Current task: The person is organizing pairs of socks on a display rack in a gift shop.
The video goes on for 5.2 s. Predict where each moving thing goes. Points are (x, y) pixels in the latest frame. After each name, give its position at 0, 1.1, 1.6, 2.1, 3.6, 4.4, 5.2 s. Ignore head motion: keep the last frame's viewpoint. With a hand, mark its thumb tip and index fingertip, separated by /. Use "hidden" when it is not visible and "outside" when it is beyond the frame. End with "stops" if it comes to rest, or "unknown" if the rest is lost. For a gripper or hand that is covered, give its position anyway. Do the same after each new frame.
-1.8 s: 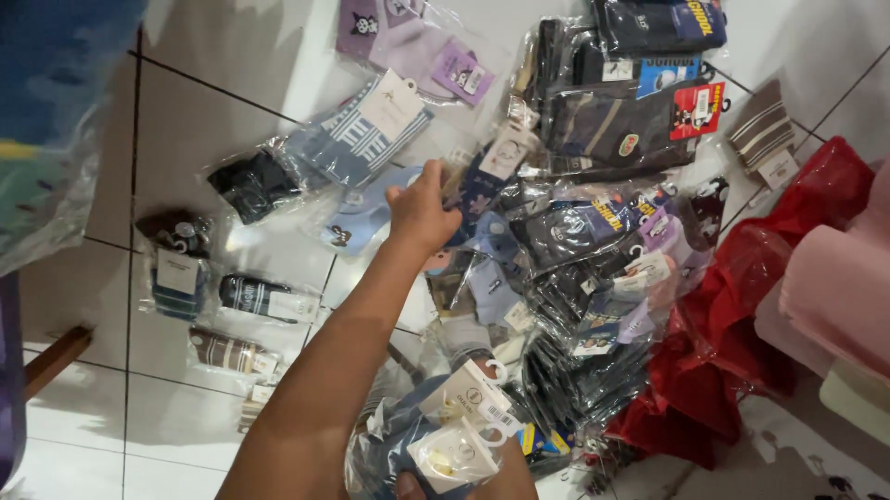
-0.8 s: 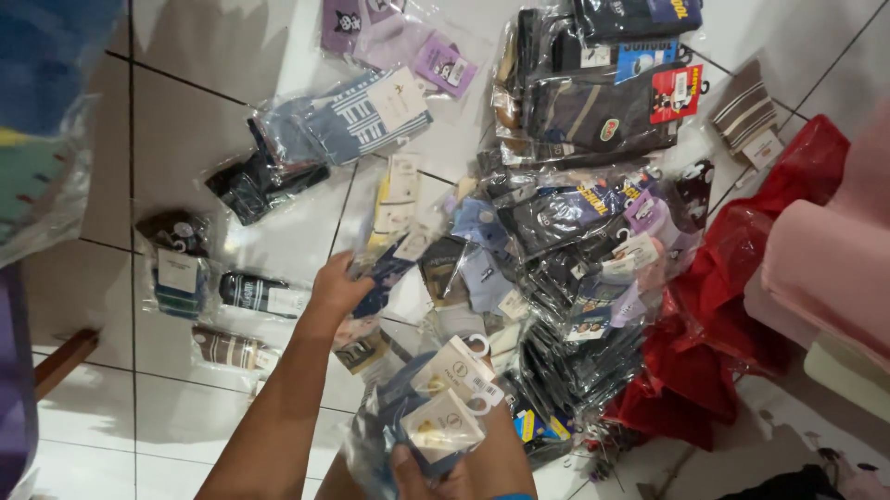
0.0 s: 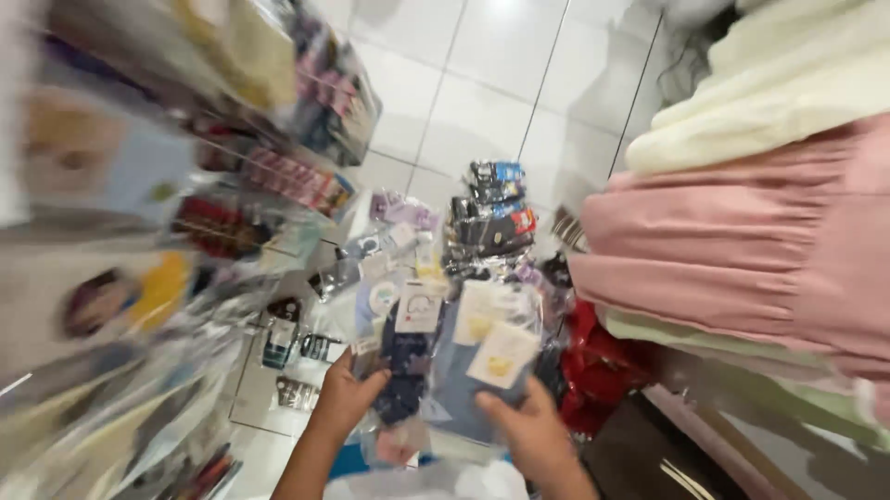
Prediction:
blue socks with bear label: (483, 385) hidden hidden outside hidden hidden hidden
blue socks with bear label: (466, 333) hidden hidden outside outside outside outside
navy socks with elephant label: (407, 358) hidden hidden hidden hidden hidden outside
pink striped socks: (396, 444) hidden hidden hidden outside hidden outside

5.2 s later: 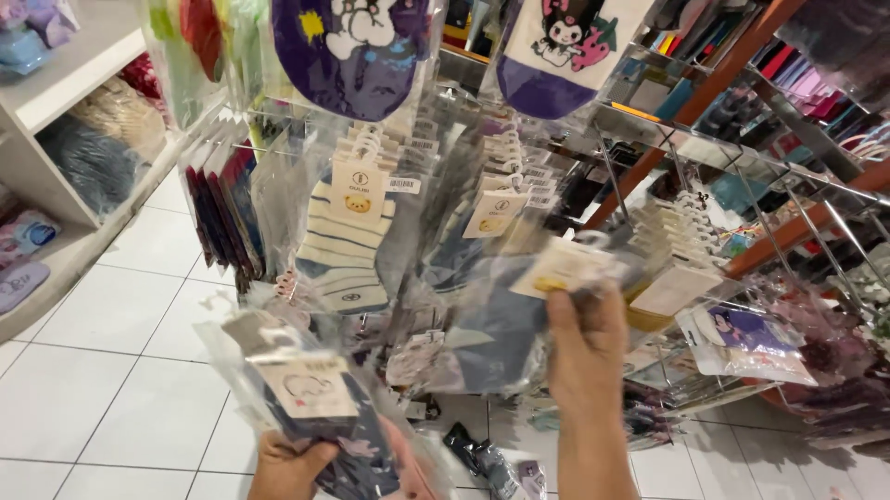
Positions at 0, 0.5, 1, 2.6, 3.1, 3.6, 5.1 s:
blue socks with bear label: (512, 319) (471, 288) (471, 277) stops
navy socks with elephant label: (334, 424) (360, 438) (412, 418) (750, 449) (711, 362) (700, 344) (689, 337)
pink striped socks: (410, 469) (425, 471) (448, 478) hidden (599, 477) (615, 474) (735, 392)
left hand: (333, 443)/(331, 408) (355, 450)/(351, 407) (391, 438)/(393, 415) unknown
right hand: (565, 295)/(580, 277) (507, 254)/(514, 231) (503, 279)/(538, 243) (814, 407)/(848, 383) (739, 335)/(775, 312) (728, 323)/(753, 298) (795, 353)/(804, 337)

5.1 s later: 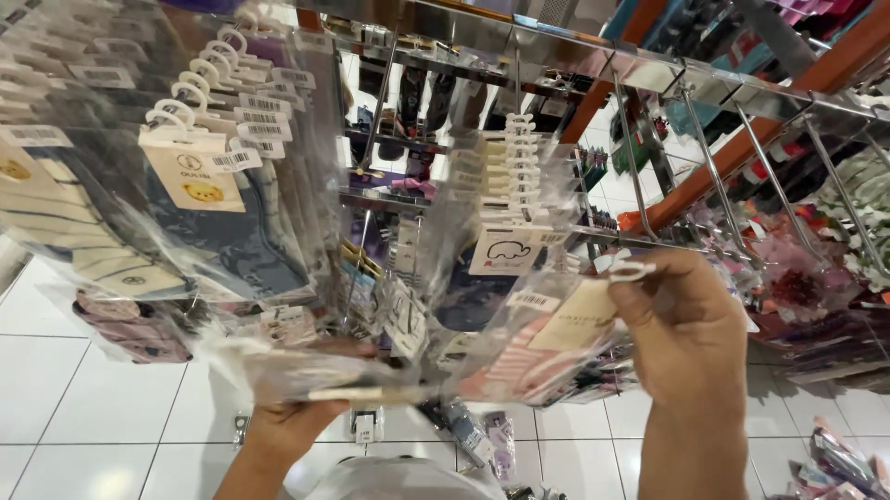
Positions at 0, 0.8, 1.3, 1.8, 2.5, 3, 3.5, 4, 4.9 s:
pink striped socks: (540, 347) (510, 275) (500, 260) (503, 229) (523, 191) (501, 212) stops
yellow socks with cream label: hidden (450, 359) (445, 346) (448, 312) (460, 301) (457, 317) (440, 331) (439, 369) (516, 320)
light blue socks with round logo: hidden (455, 307) (452, 298) (455, 264) (473, 218) (460, 236) (437, 262) (433, 289) (337, 352)
row of packaged socks on white hangers: (494, 187) (494, 187) (494, 187) (475, 176) (497, 116) (502, 123) stops
left hand: (354, 401)/(363, 374) (441, 355)/(442, 330) (440, 340)/(437, 315) (451, 304)/(448, 280) (467, 268)/(462, 253) (456, 286)/(456, 276) (436, 311)/(427, 279) (432, 350)/(435, 341) (355, 340)/(369, 317)
right hand: (612, 294)/(623, 272) (538, 240)/(555, 211) (557, 195)/(543, 182) (515, 154)/(491, 105) (535, 95)/(537, 38) (541, 215)/(590, 173) (528, 206)/(554, 179) (540, 248)/(592, 219) (594, 281)/(612, 272)

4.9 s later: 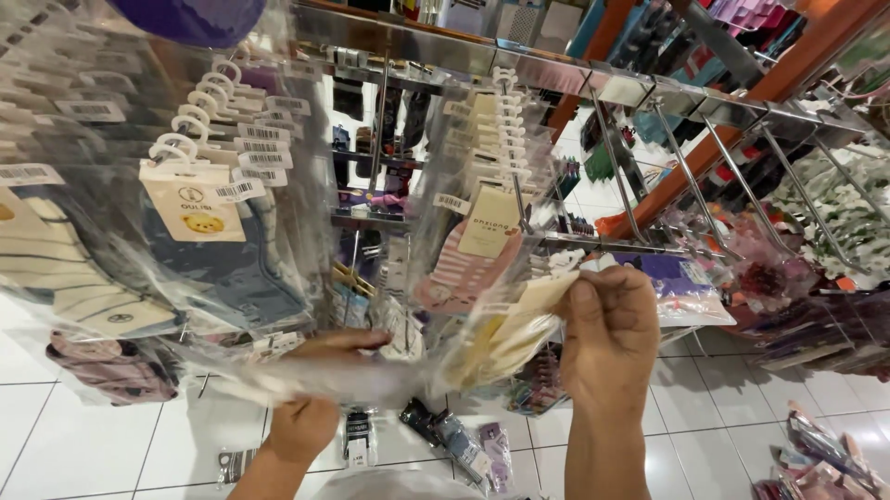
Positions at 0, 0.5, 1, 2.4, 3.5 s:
yellow socks with cream label: (512, 333) (494, 304) (478, 274) (494, 233) hidden
light blue socks with round logo: (334, 378) (423, 399) (458, 357) (483, 306) hidden
left hand: (351, 364)/(363, 339) (400, 411)/(420, 368) (436, 370)/(442, 334) (436, 305)/(379, 220) outside
right hand: (582, 290)/(598, 280) (565, 254)/(581, 253) (541, 248)/(558, 243) (543, 267)/(605, 228) outside

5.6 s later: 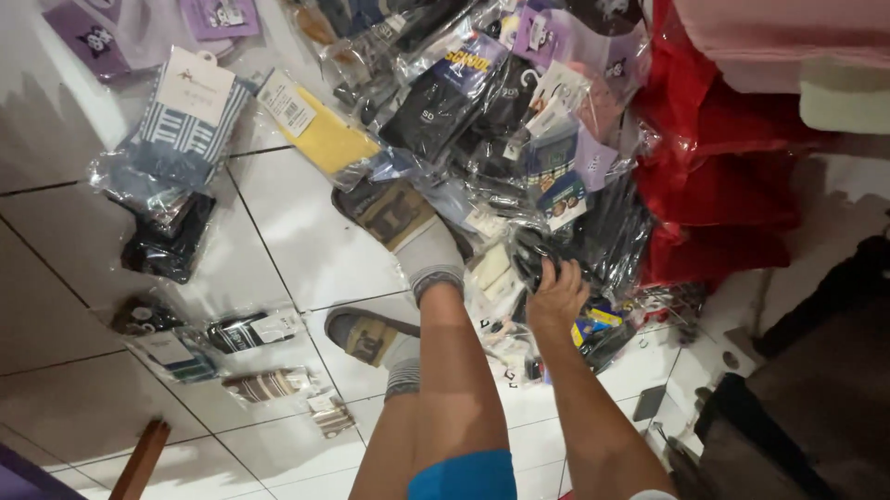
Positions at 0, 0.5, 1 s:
bunch of black Golden Key socks: (563, 285) (569, 338) outside
right hand: (533, 287)/(550, 254) (562, 341)/(576, 298) unknown

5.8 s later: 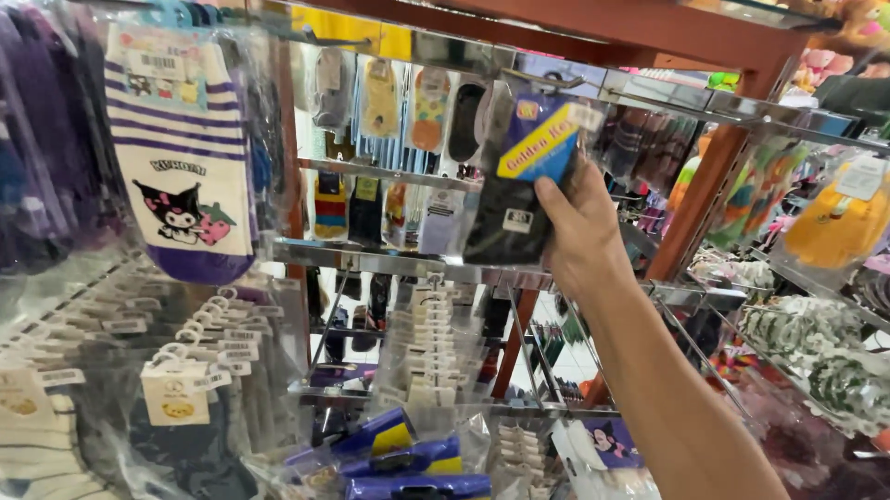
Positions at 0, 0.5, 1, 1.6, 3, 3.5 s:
black Golden Key socks: (526, 181) (494, 159) (488, 177) (449, 180) stops
black Golden Key socks: hidden hidden (479, 443) (485, 389) (493, 176) (493, 178)
bunch of black Golden Key socks: hidden hidden (386, 411) (394, 385) (461, 451) (460, 451)
right hand: (541, 182)/(551, 150) (504, 151)/(508, 126) (496, 171)/(496, 146) (502, 389)/(513, 301) (509, 148)/(548, 89) (527, 97)/(513, 105)

